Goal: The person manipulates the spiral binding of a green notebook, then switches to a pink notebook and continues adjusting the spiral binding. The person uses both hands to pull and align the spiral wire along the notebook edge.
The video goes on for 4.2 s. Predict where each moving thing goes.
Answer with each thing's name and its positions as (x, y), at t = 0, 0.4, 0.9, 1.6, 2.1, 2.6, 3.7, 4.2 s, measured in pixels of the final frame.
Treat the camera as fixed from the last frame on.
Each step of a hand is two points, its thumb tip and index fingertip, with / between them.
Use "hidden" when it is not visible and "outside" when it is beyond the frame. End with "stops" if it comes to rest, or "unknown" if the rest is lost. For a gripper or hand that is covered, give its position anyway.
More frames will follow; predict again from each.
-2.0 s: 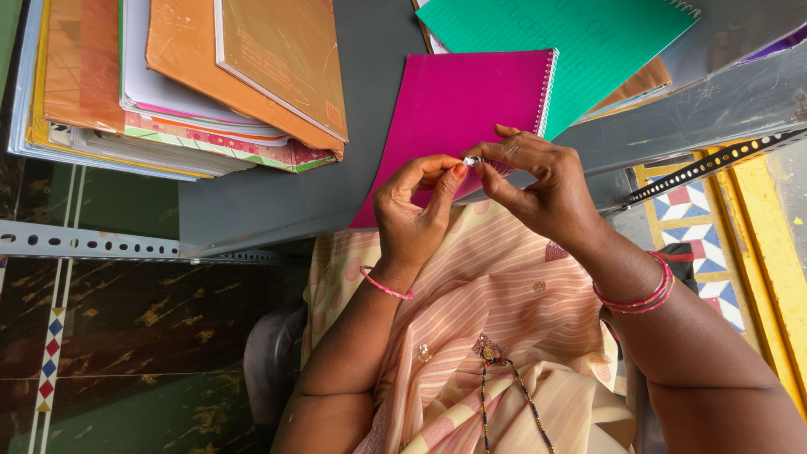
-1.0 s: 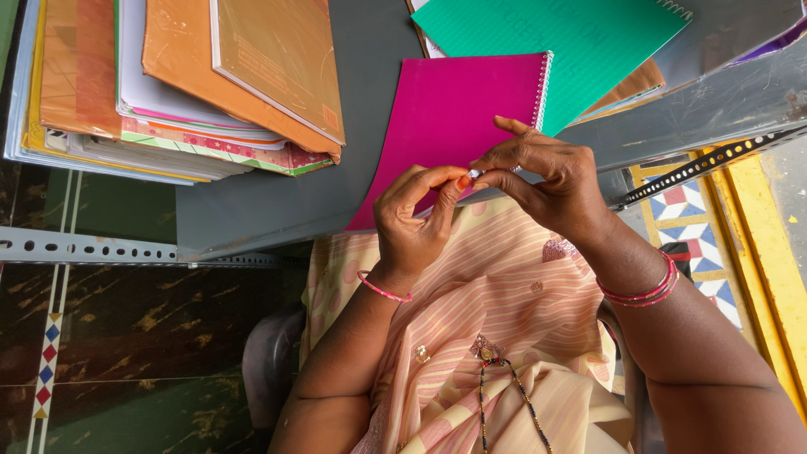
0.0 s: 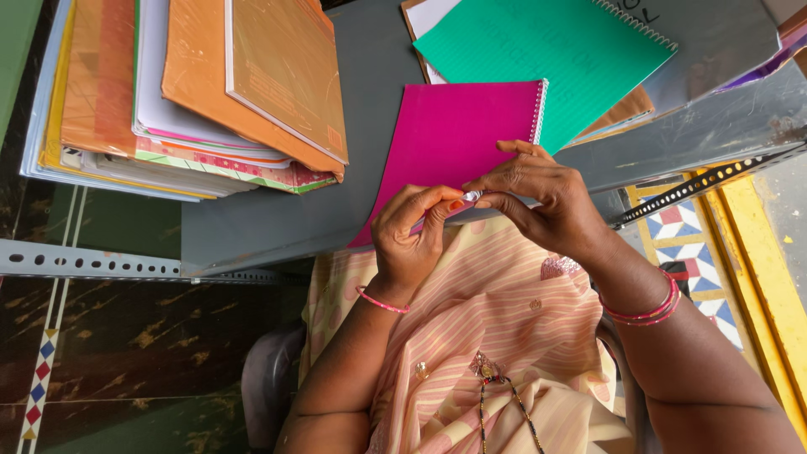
pink spiral notebook: (451, 149) (452, 145) (449, 149) (450, 147) (435, 146) (382, 195) (426, 203) (428, 202)
left hand: (453, 196)/(453, 188) (453, 195)/(454, 189) (463, 201)/(445, 169) (451, 194)/(454, 171) (350, 189)/(356, 169) (255, 184)/(252, 172) (304, 193)/(298, 182) (311, 195)/(294, 177)
right hand: (479, 200)/(474, 187) (474, 199)/(471, 188) (469, 199)/(471, 182) (466, 200)/(475, 182) (518, 170)/(541, 96) (551, 138)/(551, 117) (528, 137)/(531, 134) (534, 133)/(533, 131)

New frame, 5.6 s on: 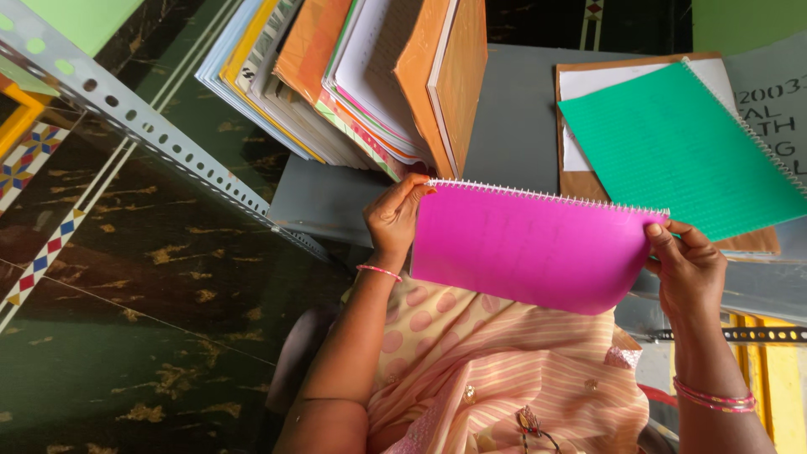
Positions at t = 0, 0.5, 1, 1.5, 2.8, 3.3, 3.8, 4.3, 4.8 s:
left hand: (425, 184)/(421, 174) (422, 186)/(416, 169) (420, 184)/(417, 172) (416, 185)/(417, 173) (415, 191)/(409, 175) (455, 212)/(438, 171) (448, 199)/(444, 178) (453, 202)/(448, 166) (464, 209)/(454, 159)

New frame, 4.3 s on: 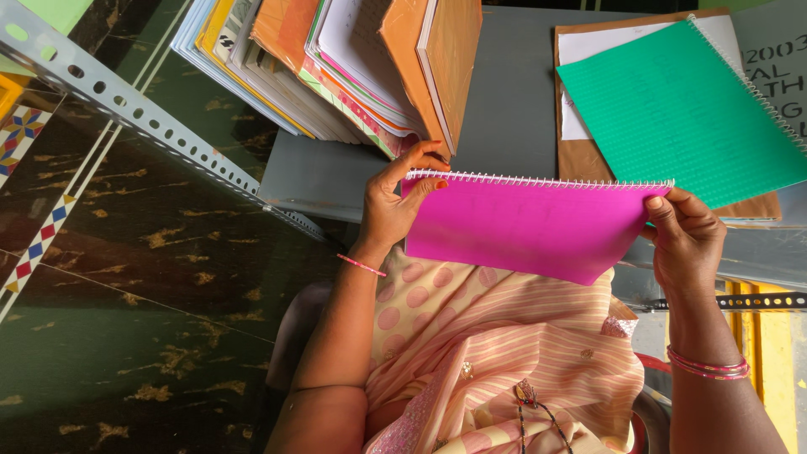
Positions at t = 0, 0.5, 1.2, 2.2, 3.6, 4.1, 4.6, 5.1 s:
pink spiral notebook: (526, 226) (526, 229) (533, 218) (533, 241) (516, 248) stops
left hand: (445, 179)/(439, 141) (457, 186)/(444, 133) (439, 170)/(439, 156) (429, 175)/(438, 161) (620, 208)/(637, 194) (618, 212)/(626, 196) (618, 211)/(624, 198) (616, 208)/(622, 202)
right hand: (653, 196)/(653, 190) (652, 197)/(650, 190) (657, 190)/(652, 191) (657, 196)/(649, 200) (606, 219)/(623, 212) (602, 220)/(619, 216) (606, 220)/(617, 211) (603, 219)/(613, 217)

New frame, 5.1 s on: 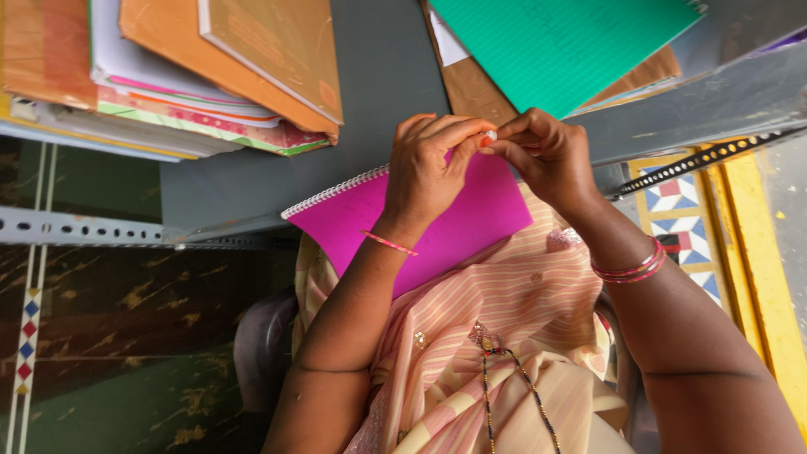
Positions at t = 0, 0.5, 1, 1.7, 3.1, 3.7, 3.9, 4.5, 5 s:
left hand: (483, 136)/(488, 127) (480, 138)/(483, 119) (482, 144)/(474, 122) (472, 139)/(474, 120) (478, 155)/(477, 135) (461, 153)/(474, 140) (467, 155)/(473, 140) (470, 160)/(469, 141) (460, 155)/(467, 144)
right hand: (494, 147)/(503, 141) (492, 142)/(504, 139) (491, 145)/(495, 129) (488, 139)/(492, 133) (482, 157)/(484, 143) (476, 161)/(476, 148) (474, 165)/(479, 154) stops

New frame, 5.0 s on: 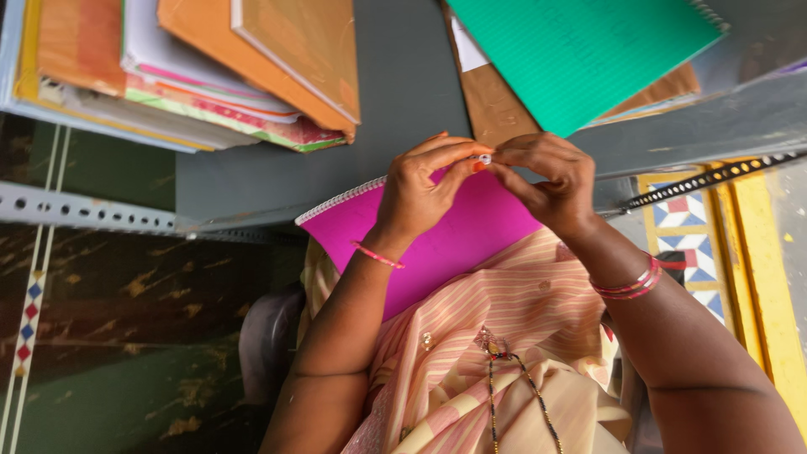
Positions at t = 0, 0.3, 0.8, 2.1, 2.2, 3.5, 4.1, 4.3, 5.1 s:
left hand: (480, 159)/(488, 149) (484, 163)/(484, 143) (486, 165)/(484, 151) (488, 170)/(478, 158) (489, 171)/(484, 155) (481, 163)/(487, 155) (490, 171)/(489, 158) (491, 174)/(484, 160) (482, 167)/(487, 157)

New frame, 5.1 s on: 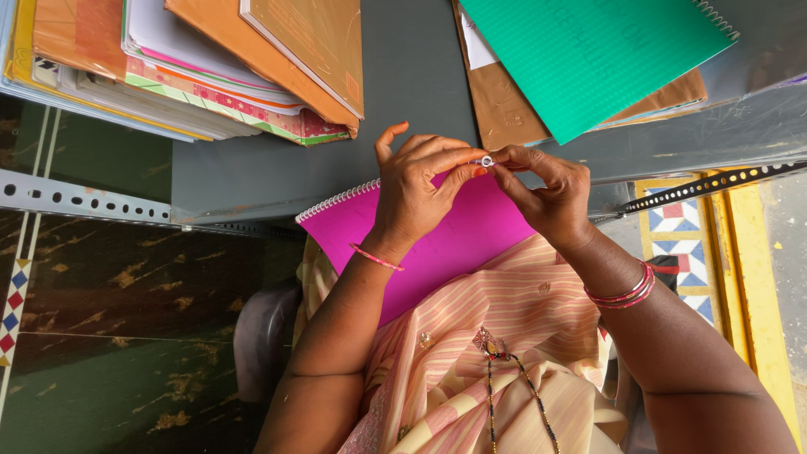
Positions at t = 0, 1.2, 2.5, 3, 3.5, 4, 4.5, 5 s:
left hand: (478, 167)/(483, 157) (466, 170)/(463, 158) (483, 171)/(480, 158) (474, 165)/(482, 159) (480, 170)/(480, 162) (475, 165)/(476, 160) stops
right hand: (494, 168)/(498, 153) (492, 165)/(498, 159) (493, 169)/(497, 159) (490, 175)/(495, 165) (491, 177)/(499, 172) (488, 175)/(494, 166) (488, 173)/(488, 166) (482, 175)/(487, 163)

